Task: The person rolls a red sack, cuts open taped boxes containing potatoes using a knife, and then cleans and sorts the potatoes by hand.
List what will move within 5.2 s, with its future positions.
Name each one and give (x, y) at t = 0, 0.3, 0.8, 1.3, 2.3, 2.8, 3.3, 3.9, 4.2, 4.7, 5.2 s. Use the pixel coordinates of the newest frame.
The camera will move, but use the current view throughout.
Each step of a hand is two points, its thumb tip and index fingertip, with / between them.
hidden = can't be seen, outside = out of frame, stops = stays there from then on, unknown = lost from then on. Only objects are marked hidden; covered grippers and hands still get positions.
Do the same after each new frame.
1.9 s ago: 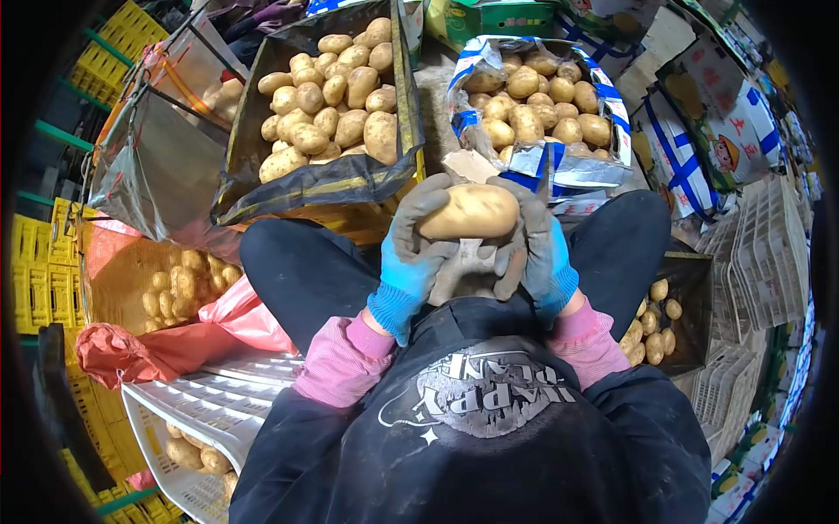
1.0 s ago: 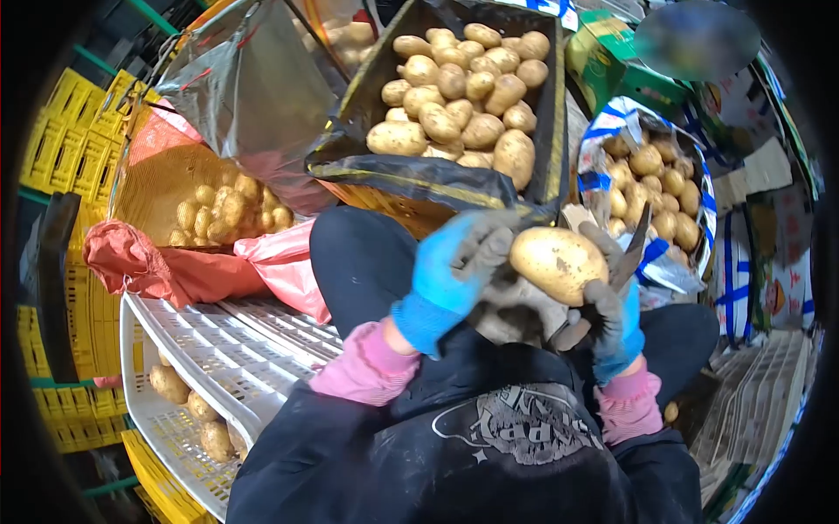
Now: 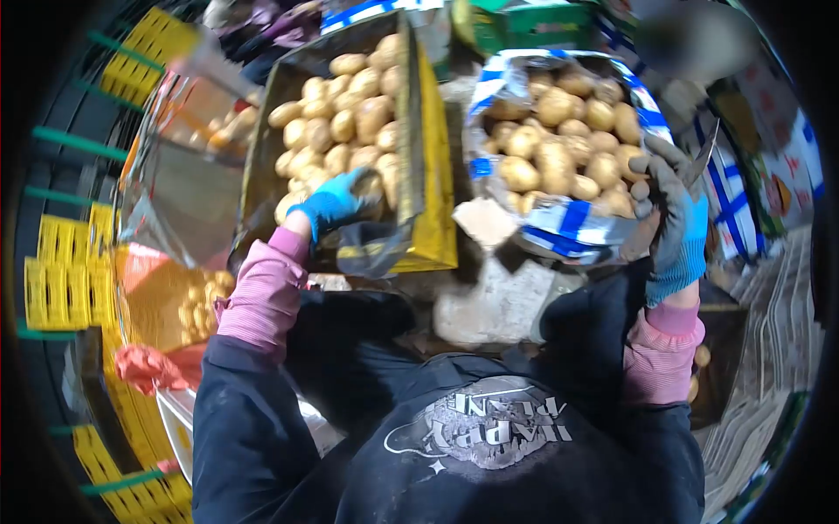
knife with wooden handle: (675, 196) (708, 202) (660, 198) (570, 277) (514, 328) (524, 311) (511, 319) (501, 332) (500, 332) (537, 282) (659, 211)
oval potato with dirt patches: hidden (538, 170) (545, 154) (482, 284) (442, 315) (445, 329) (434, 325) (431, 307) (434, 312) (368, 277) hidden
left hand: (370, 196)/(368, 170) (438, 129)/(433, 122) (569, 187)/(552, 138) (497, 348)/(474, 240) (457, 367)/(425, 282) (461, 385)/(423, 290) (426, 380)/(429, 296) (434, 361)/(393, 273) (435, 357)/(396, 277) (367, 317)/(336, 260) (465, 155)/(477, 122)
right hand: (661, 164)/(650, 143) (709, 170)/(694, 151) (653, 178)/(641, 159) (528, 275)/(521, 248) (470, 341)/(475, 284) (486, 313)/(488, 298) (474, 325)/(476, 320) (467, 331)/(462, 292) (460, 342)/(462, 296) (504, 274)/(504, 252) (647, 184)/(639, 170)

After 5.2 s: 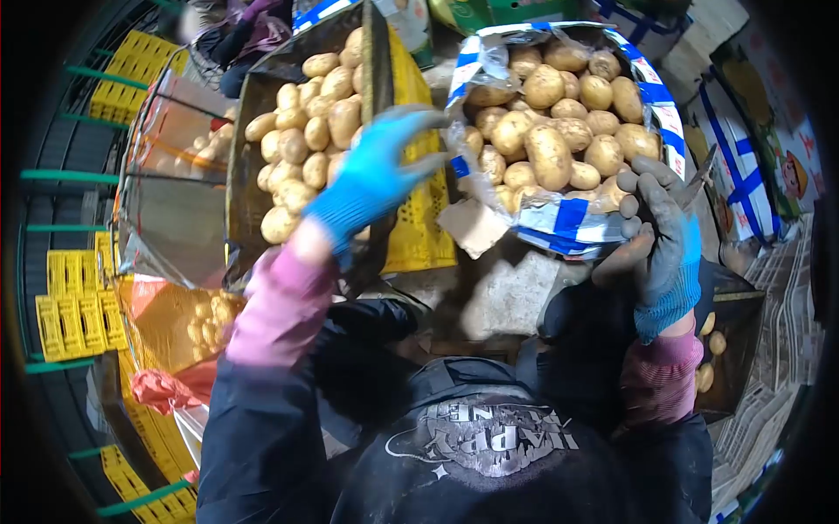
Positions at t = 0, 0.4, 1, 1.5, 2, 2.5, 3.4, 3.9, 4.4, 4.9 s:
knife with wooden handle: (666, 216) (666, 225) (494, 273) (450, 320) (455, 321) (447, 391) (478, 385) (480, 379) (470, 374) (478, 340)
large long potato: (548, 156) (558, 159) (409, 320) (389, 360) (376, 360) (400, 367) (423, 334) (424, 336) (419, 328) (259, 244)
left hand: (431, 162)/(441, 121) (542, 160)/(566, 134) (349, 299)/(423, 285) (331, 342)/(395, 326) (332, 345)/(405, 326) (423, 403)/(375, 329) (370, 382)/(375, 318) (414, 401)/(364, 307) (414, 370)/(377, 315) (224, 250)/(239, 237)
right hand: (652, 184)/(641, 164) (666, 182)/(652, 167) (494, 300)/(500, 251) (471, 340)/(451, 296) (469, 344)/(456, 303) (403, 395)/(409, 330) (486, 344)/(444, 316) (442, 386)/(460, 303) (434, 378)/(449, 304) (461, 292)/(458, 289)

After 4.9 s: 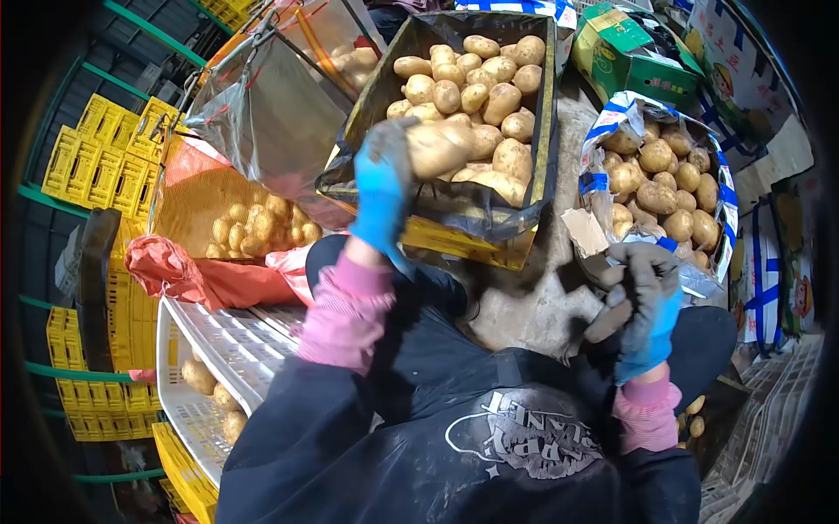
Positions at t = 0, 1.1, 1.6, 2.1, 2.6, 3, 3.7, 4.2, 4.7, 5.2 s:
knife with wooden handle: (634, 295) (697, 284) (637, 334) (622, 353) (632, 346) (716, 407) (741, 413) (668, 330) (607, 323) (592, 324)
large long potato: (435, 148) (471, 154) stops
plump oval potato: hidden (701, 196) (612, 274) (574, 300) (613, 303) (758, 375) hidden hidden hidden hidden
long muddy speckled potato: (657, 198) (657, 198) (657, 198) (657, 198) (657, 198) (657, 198) (685, 191) (628, 267) (555, 259) (369, 116)
left hand: (409, 130)/(425, 130) (708, 212)/(700, 169) (631, 324)/(604, 229) (559, 281)/(570, 249) (600, 354)/(609, 281) (691, 259)/(708, 227) (698, 213)/(690, 179) (627, 334)/(634, 220) (550, 315)/(546, 216) (322, 142)/(320, 104)
right hand: (642, 252)/(629, 253) (704, 257)/(693, 235) (644, 302)/(627, 269) (591, 336)/(611, 294) (629, 330)/(634, 275) (732, 398)/(742, 375) (756, 395)/(761, 381) (655, 312)/(664, 257) (577, 312)/(603, 238) (563, 338)/(566, 313)

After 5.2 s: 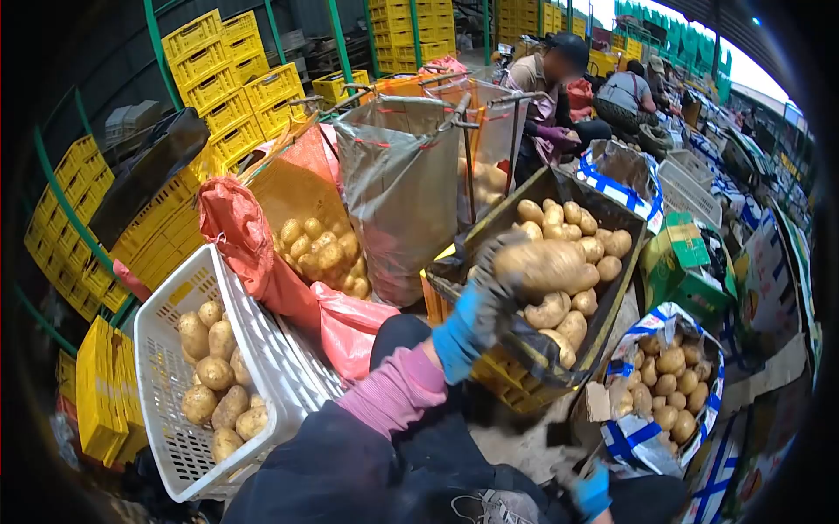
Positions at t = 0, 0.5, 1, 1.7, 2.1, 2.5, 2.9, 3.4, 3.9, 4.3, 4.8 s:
knife with wooden handle: (586, 465) (583, 455) (694, 448) (678, 420) (704, 437) (693, 425) (652, 447) (612, 437) (703, 452) (702, 449) (679, 459)
long muddy speckled potato: (540, 267) (470, 31) hidden hidden hidden hidden hidden hidden hidden hidden hidden
round pale yellow potato: hidden hidden hidden hidden (674, 396) (703, 387) (647, 411) (608, 401) (615, 133) hidden hidden
medium golden potato: hidden hidden hidden hidden hidden hidden hidden hidden (707, 372) (694, 386) (716, 292)
left hand: (523, 275)/(522, 239) (473, 46)/(464, 29) (675, 374)/(689, 350) (678, 398)/(681, 393) (669, 410)/(683, 382) (695, 415)/(712, 370) (636, 446)/(652, 386) (606, 413)/(610, 372) (691, 193)/(691, 191) (682, 384)/(700, 384) (702, 288)/(693, 270)
right hand: (562, 469)/(569, 453) (563, 464)/(570, 453) (716, 429)/(711, 425) (708, 406)/(695, 401) (722, 425)/(716, 420) (706, 411)/(698, 398) (652, 435)/(669, 404) (607, 426)/(623, 408) (716, 432)/(715, 424) (713, 435)/(705, 427) (697, 439)/(692, 432)

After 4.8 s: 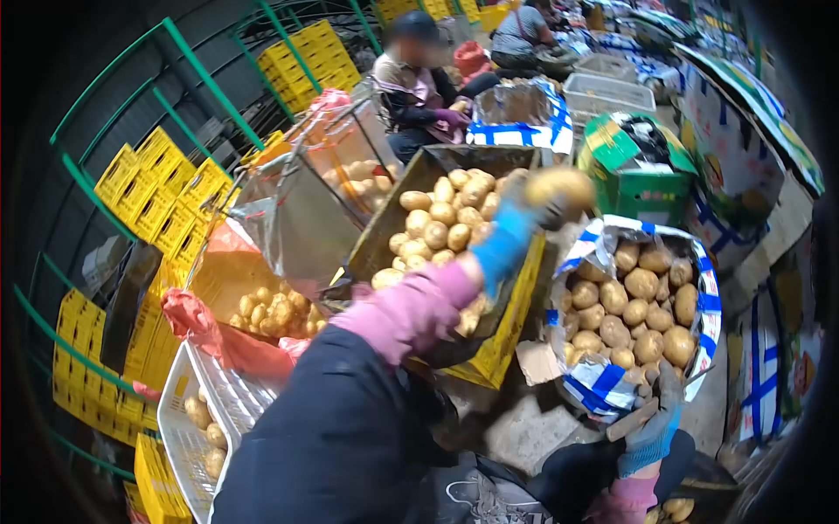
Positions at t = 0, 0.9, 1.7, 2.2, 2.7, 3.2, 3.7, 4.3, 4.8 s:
knife with wooden handle: (655, 403) (675, 380) (529, 428) (523, 429) (548, 426) (686, 523) (717, 489) (636, 455) (553, 411)
white potato box with blue tape: (629, 314) (629, 314) (629, 314) (629, 314) (629, 314) (629, 314) (627, 325) (631, 323) (608, 345)
round freckled potato: hidden (618, 329) (501, 392) (487, 398) (537, 405) (723, 494) hidden hidden hidden
left hand: (563, 192)/(553, 177) (634, 324)/(648, 301) (485, 412)/(497, 343) (472, 428)/(487, 362) (519, 435)/(535, 370) (623, 374)/(616, 363) (608, 408)/(615, 398) (578, 411)/(581, 402) (521, 416)/(531, 412)
right hand: (672, 373)/(666, 363) (678, 356)/(673, 351) (503, 421)/(532, 370) (484, 428)/(527, 374) (570, 411)/(540, 389) (716, 519)/(719, 494) (730, 476)/(737, 465) (604, 405)/(611, 397) (535, 427)/(551, 414)

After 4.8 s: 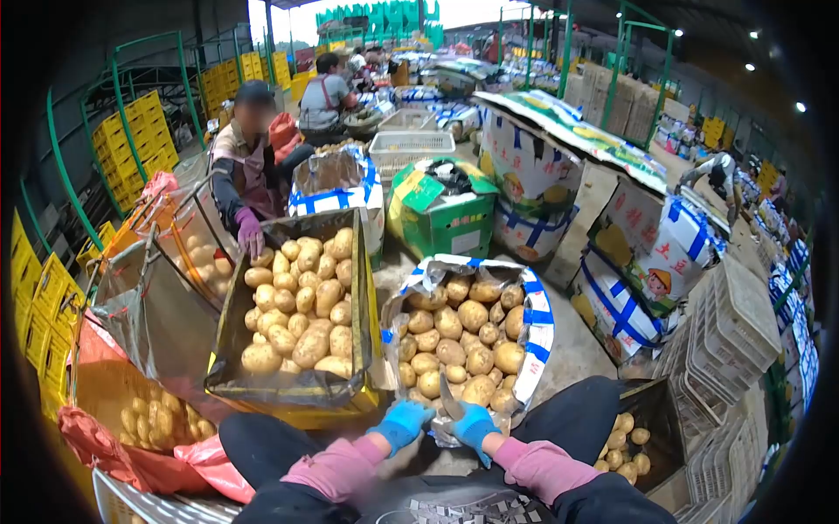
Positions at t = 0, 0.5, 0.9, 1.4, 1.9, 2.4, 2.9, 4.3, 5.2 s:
knife with wooden handle: (450, 403) (462, 395) (463, 393) (468, 398) (467, 399) (470, 403) (488, 388) (412, 408) (502, 388)
small round yellow potato: hidden hidden hidden hidden hidden hidden (431, 369) (382, 411) hidden
left hand: (425, 422)/(432, 416) (424, 432)/(437, 400) (422, 436)/(432, 402) (413, 445)/(425, 409) (412, 445)/(424, 410) (293, 326)/(295, 315) (346, 337)/(350, 319) (406, 428)/(377, 396) (434, 332)/(434, 321)
right hand: (443, 421)/(449, 408) (449, 416)/(449, 405) (450, 412)/(448, 400) (454, 408)/(454, 398) (452, 408)/(453, 398) (452, 406)/(453, 396) (477, 368)/(480, 364) (426, 431)/(431, 407) (491, 360)/(488, 356)

